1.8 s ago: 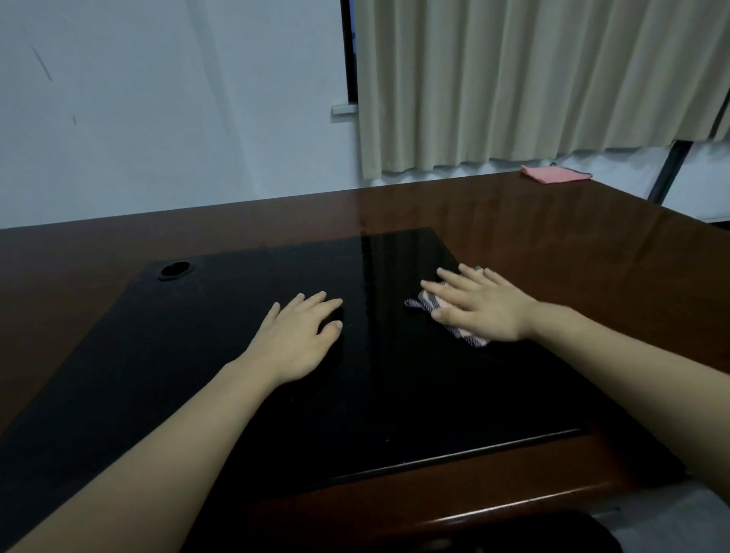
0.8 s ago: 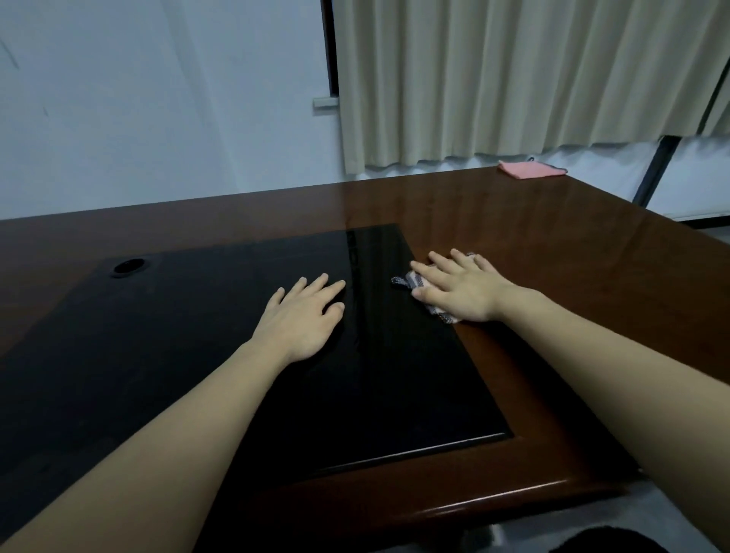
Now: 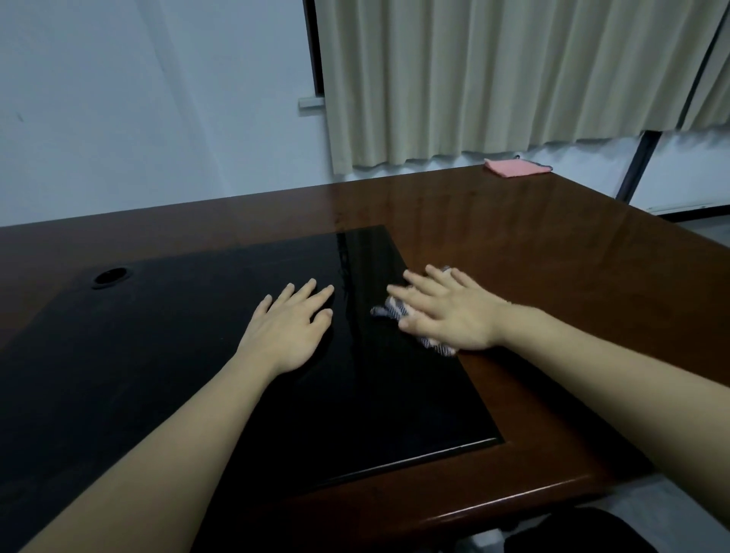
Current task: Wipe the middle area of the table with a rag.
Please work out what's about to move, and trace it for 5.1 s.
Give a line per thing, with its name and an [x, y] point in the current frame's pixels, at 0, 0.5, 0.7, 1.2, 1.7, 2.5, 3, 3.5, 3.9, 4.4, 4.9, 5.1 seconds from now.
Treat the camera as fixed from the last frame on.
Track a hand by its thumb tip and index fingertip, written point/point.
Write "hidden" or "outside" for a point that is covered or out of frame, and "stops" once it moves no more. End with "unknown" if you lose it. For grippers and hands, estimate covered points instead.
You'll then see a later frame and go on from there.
pale pink rag with checkered trim: [431, 312] [462, 287] [443, 293] [480, 294] [515, 343] [523, 334] [484, 275] [519, 288] [507, 310] [527, 270] [567, 332] [555, 280]
left hand: [325, 306]/[330, 281] [323, 307]/[328, 281] [326, 307]/[334, 280] [393, 290]/[396, 265] [418, 286]/[408, 266] [421, 288]/[410, 264] [421, 288]/[411, 265] [419, 287]/[411, 264] [419, 288]/[411, 264] [418, 288]/[410, 264] [428, 286]/[425, 263] [462, 282]/[456, 260]
right hand: [400, 322]/[389, 287] [435, 290]/[427, 263] [410, 298]/[406, 267] [455, 300]/[441, 270] [491, 365]/[455, 319] [497, 353]/[464, 308] [457, 278]/[451, 252] [495, 290]/[477, 262] [480, 320]/[454, 282] [499, 273]/[492, 247] [539, 347]/[502, 305] [529, 280]/[515, 254]

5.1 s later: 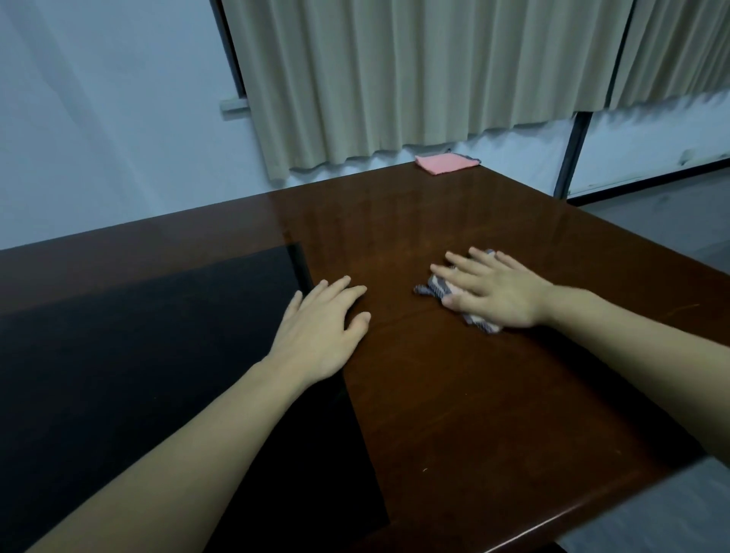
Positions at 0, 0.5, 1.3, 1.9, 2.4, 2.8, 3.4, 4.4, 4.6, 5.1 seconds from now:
pale pink rag with checkered trim: [470, 292] [483, 351] [487, 336] [467, 322] [497, 254] [511, 356] [502, 283] [555, 314] [578, 297] [528, 260]
left hand: [368, 307]/[365, 280] [388, 301]/[382, 276] [387, 302]/[383, 276] [400, 298]/[383, 279] [398, 302]/[383, 277] [397, 301]/[382, 278] [421, 280]/[405, 264] [459, 281]/[447, 259] stops
right hand: [442, 297]/[430, 265] [457, 375]/[423, 325] [458, 353]/[428, 309] [439, 337]/[415, 296] [464, 255]/[469, 232] [481, 375]/[446, 321] [471, 283]/[465, 253] [524, 323]/[496, 281] [552, 300]/[522, 266] [498, 264]/[491, 238]

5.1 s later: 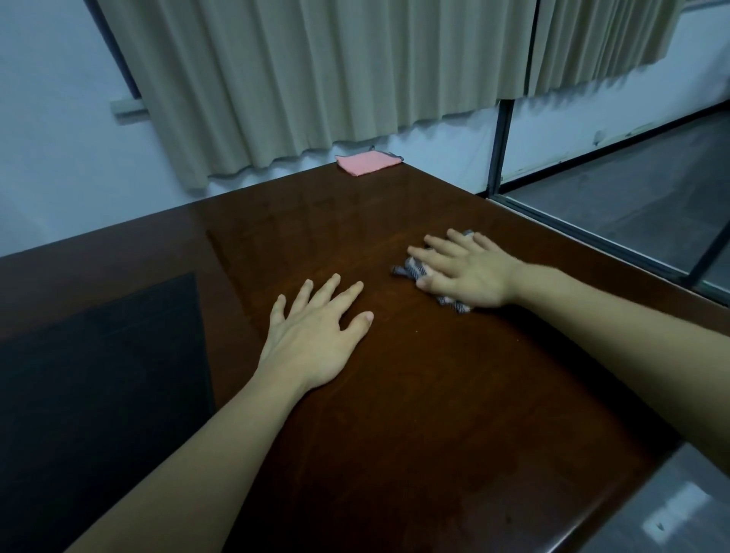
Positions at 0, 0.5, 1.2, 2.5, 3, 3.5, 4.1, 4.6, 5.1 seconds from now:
pale pink rag with checkered trim: [447, 271] [473, 257] [509, 298] [519, 281] [565, 298] [578, 390] [568, 325] [682, 340] [587, 429]
left hand: [371, 308]/[362, 279] [370, 307]/[362, 278] [369, 307]/[361, 278] [378, 311]/[377, 287] [397, 325]/[401, 298] stops
right hand: [415, 280]/[409, 248] [439, 260]/[439, 233] [483, 309]/[454, 271] [483, 286]/[478, 252] [529, 305]/[511, 264] [540, 416]/[489, 343] [525, 332]/[509, 283] [659, 344]/[602, 284] [531, 448]/[495, 365]

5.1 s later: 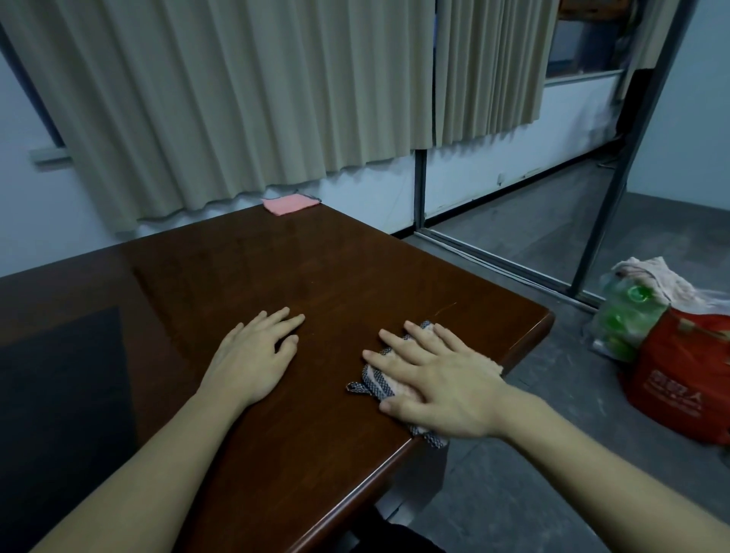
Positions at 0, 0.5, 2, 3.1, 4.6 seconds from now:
pale pink rag with checkered trim: [420, 382] [415, 333] [370, 340] [290, 476] [188, 527]
left hand: [295, 330]/[303, 309] [294, 329]/[303, 308] [274, 334]/[281, 313] [223, 368]/[232, 341] [128, 412]/[140, 376]
right hand: [381, 399]/[363, 347] [377, 340]/[374, 302] [333, 348]/[333, 310] [239, 514]/[224, 435] outside/[113, 492]

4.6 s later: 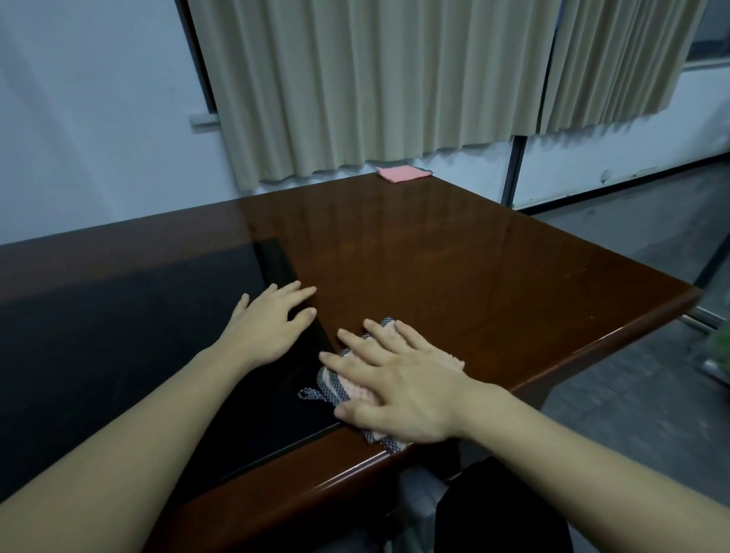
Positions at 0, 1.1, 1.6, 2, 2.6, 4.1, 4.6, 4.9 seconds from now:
pale pink rag with checkered trim: [379, 382] [413, 329] [337, 411] [372, 329] [340, 396] [188, 512] [212, 383] [154, 452]
left hand: [312, 305]/[314, 284] [284, 319]/[287, 295] [266, 316]/[271, 294] [214, 334]/[221, 311] [215, 338]/[224, 313] [109, 382]/[119, 352] [78, 394]/[90, 361] [62, 394]/[74, 357]
right hand: [338, 405]/[322, 349] [381, 334]/[373, 298] [295, 440]/[273, 379] [334, 334]/[335, 297] [301, 414]/[286, 362] outside/[106, 484] [160, 405]/[166, 354] [83, 494]/[86, 424]

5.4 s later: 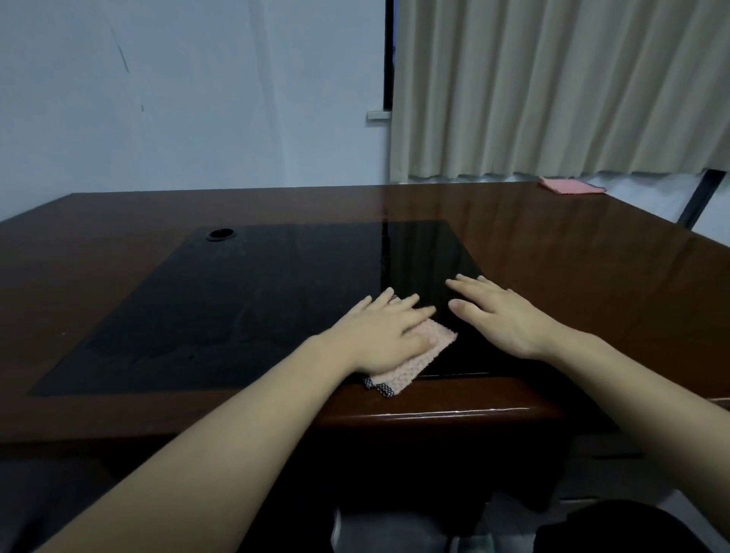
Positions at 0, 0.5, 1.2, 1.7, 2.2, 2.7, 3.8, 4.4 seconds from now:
pale pink rag with checkered trim: [401, 348] [336, 351] [268, 350] [344, 370] [263, 356] [143, 354] [169, 381] outside
left hand: [430, 331]/[435, 299] [365, 363]/[370, 318] [308, 357]/[303, 313] [378, 383]/[375, 330] [299, 359]/[292, 315] [177, 353]/[186, 314] [201, 383]/[218, 331] outside/[31, 329]
right hand: [452, 299]/[445, 277] [425, 312]/[413, 290] [445, 329]/[438, 302] [443, 327]/[436, 300] [336, 331]/[333, 300] [328, 334]/[317, 310] [322, 335]/[312, 309] [196, 349]/[190, 319]

